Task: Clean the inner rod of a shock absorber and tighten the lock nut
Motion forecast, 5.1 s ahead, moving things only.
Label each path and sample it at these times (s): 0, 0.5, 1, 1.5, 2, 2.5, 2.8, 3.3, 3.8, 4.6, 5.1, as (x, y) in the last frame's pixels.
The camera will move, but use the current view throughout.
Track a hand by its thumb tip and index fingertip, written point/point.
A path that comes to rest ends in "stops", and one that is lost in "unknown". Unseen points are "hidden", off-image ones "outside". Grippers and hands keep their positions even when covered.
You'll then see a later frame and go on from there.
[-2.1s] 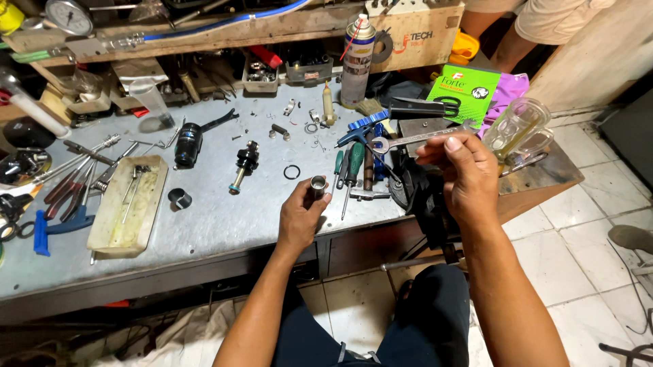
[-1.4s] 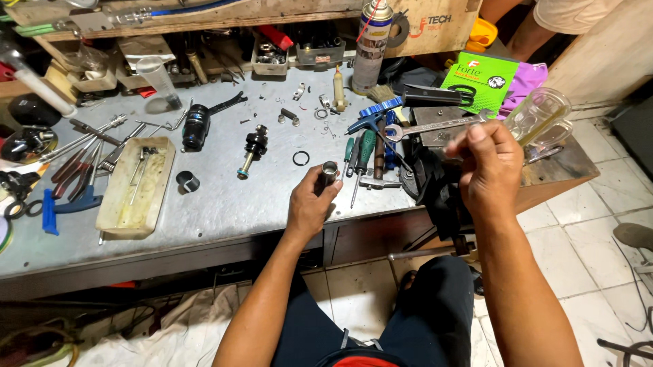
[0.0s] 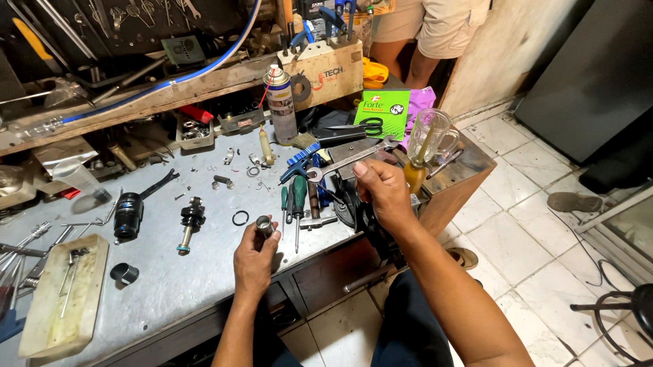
right hand: (356, 162)/(361, 191) (357, 162)/(361, 191) (357, 165)/(361, 192) (357, 164)/(362, 192) (354, 163)/(361, 191) (361, 163)/(364, 189) (351, 164)/(356, 189) (363, 160)/(366, 186) (360, 163)/(364, 187) (361, 162)/(362, 183) (607, 220)/(562, 210)

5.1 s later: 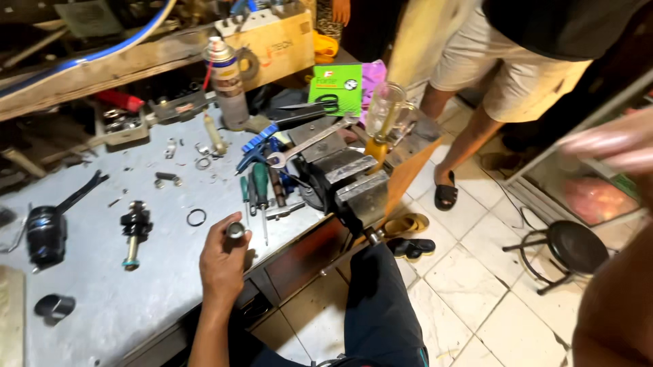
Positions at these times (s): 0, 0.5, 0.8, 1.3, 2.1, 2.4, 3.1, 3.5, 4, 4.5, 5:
silver metal shock cylinder tube: (235, 234) (238, 233) (234, 236) (293, 278) (298, 289) (300, 288) (309, 267) (308, 270) (289, 275) (272, 280) (277, 280)
left hand: (247, 233)/(237, 216) (251, 232)/(243, 217) (246, 232)/(236, 219) (303, 282)/(296, 262) (303, 290)/(301, 272) (301, 290)/(301, 271) (297, 290)/(287, 271) (296, 291)/(287, 271) (272, 284)/(268, 266) (263, 279)/(259, 257) (261, 276)/(266, 257)

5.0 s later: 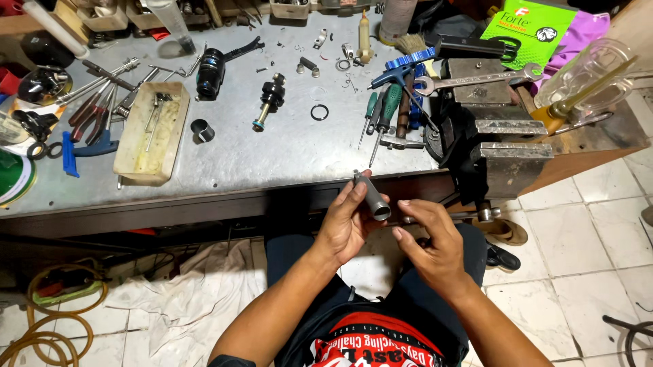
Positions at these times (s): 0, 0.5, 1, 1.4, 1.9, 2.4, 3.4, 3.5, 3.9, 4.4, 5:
silver metal shock cylinder tube: (372, 197) (383, 207) (377, 225) (379, 226) (349, 210) (359, 213) (373, 209) (373, 213) (372, 216) (378, 232) (329, 223)
left hand: (362, 184)/(371, 172) (382, 203)/(368, 170) (342, 187)/(375, 204) (347, 189)/(373, 200) (312, 178)/(346, 190) (327, 179)/(360, 195) (352, 187)/(364, 188) (354, 189)/(367, 191) (358, 193)/(376, 195) (379, 249)/(378, 240) (347, 235)/(340, 233)
right hand: (396, 226)/(403, 200) (397, 225)/(396, 206) (395, 244)/(396, 230) (397, 241)/(397, 227) (373, 257)/(369, 238) (372, 261)/(367, 236) (386, 239)/(389, 224) (384, 237)/(389, 218) (377, 238)/(383, 212) (378, 240)/(379, 217) (412, 257)/(411, 248)

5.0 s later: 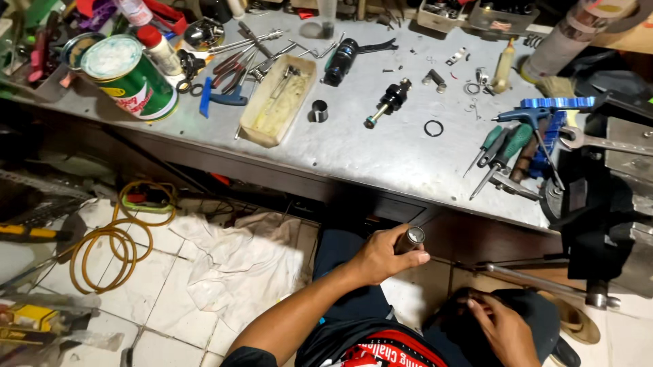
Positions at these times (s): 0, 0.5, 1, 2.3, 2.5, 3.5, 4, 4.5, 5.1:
silver metal shock cylinder tube: (411, 240) (445, 175) (468, 155) (488, 149) (490, 150) (476, 155) stops
left hand: (427, 258)/(419, 254) (447, 189)/(444, 168) (460, 174)/(455, 162) (451, 152)/(444, 155) (454, 157)/(444, 162) (455, 174)/(471, 152) stops
right hand: (472, 307)/(471, 297) (493, 307)/(494, 299) (498, 299)/(497, 295) (517, 310)/(520, 306) (512, 307)/(515, 304) (499, 295)/(502, 296) stops

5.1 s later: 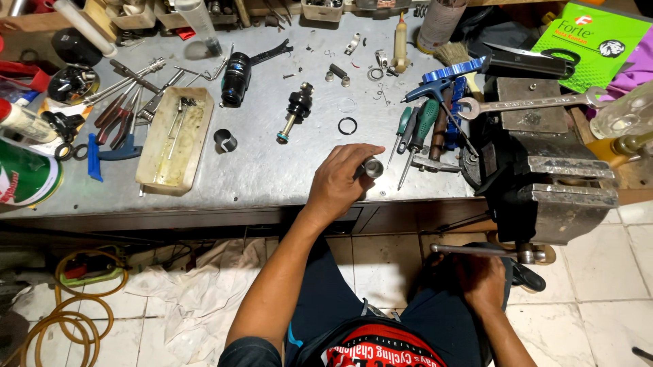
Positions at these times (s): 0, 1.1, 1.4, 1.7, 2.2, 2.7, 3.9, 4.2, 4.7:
silver metal shock cylinder tube: (370, 169) (319, 134) (267, 97) (275, 90) (249, 97) stops
shock inner rod with black head: (296, 110) (296, 110) (296, 110) (296, 110) (299, 110) (391, 236) (403, 246) (405, 247) (409, 249)
left hand: (371, 172)/(381, 149) (332, 144)/(319, 130) (272, 109)/(260, 102) (278, 102)/(266, 96) (288, 118)/(281, 124) (375, 236)/(366, 229) (408, 263)/(403, 231) (410, 267)/(407, 232) (422, 276)/(418, 240)
right hand: (457, 261)/(461, 261) (457, 263)/(455, 266) (457, 262)/(458, 265) (465, 265)/(461, 264) (462, 266)/(462, 262) (417, 287)/(426, 253) (413, 267)/(425, 234) (412, 271)/(425, 234) (412, 273)/(425, 237)

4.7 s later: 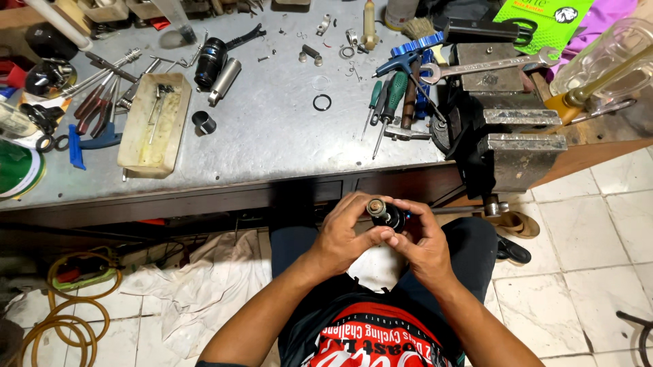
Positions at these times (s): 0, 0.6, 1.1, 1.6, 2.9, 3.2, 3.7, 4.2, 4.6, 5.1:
shock inner rod with black head: (384, 213) (426, 174) (538, 89) (553, 85) (562, 92) (560, 102) (558, 104) (556, 106) (553, 100) (559, 101)
steel vise handle bar: (457, 209) (457, 209) (448, 213) (536, 202) (521, 199) (461, 216) (454, 212) (533, 197) (521, 212) (512, 213)
left hand: (392, 230)/(388, 198) (435, 190)/(438, 159) (545, 103)/(559, 70) (562, 104)/(571, 68) (571, 113)/(585, 78) (551, 121)/(565, 88) (551, 123)/(550, 96) (549, 125)/(552, 96) (547, 117)/(560, 86) (545, 99)/(555, 79)
right hand: (389, 236)/(400, 203) (430, 219)/(458, 180) (421, 230)/(422, 208) (533, 215)/(544, 188) (517, 224)/(539, 192) (437, 235)/(445, 217) (423, 241)/(425, 238) (481, 229)/(492, 204) (534, 215)/(549, 199) (504, 215)/(516, 210)

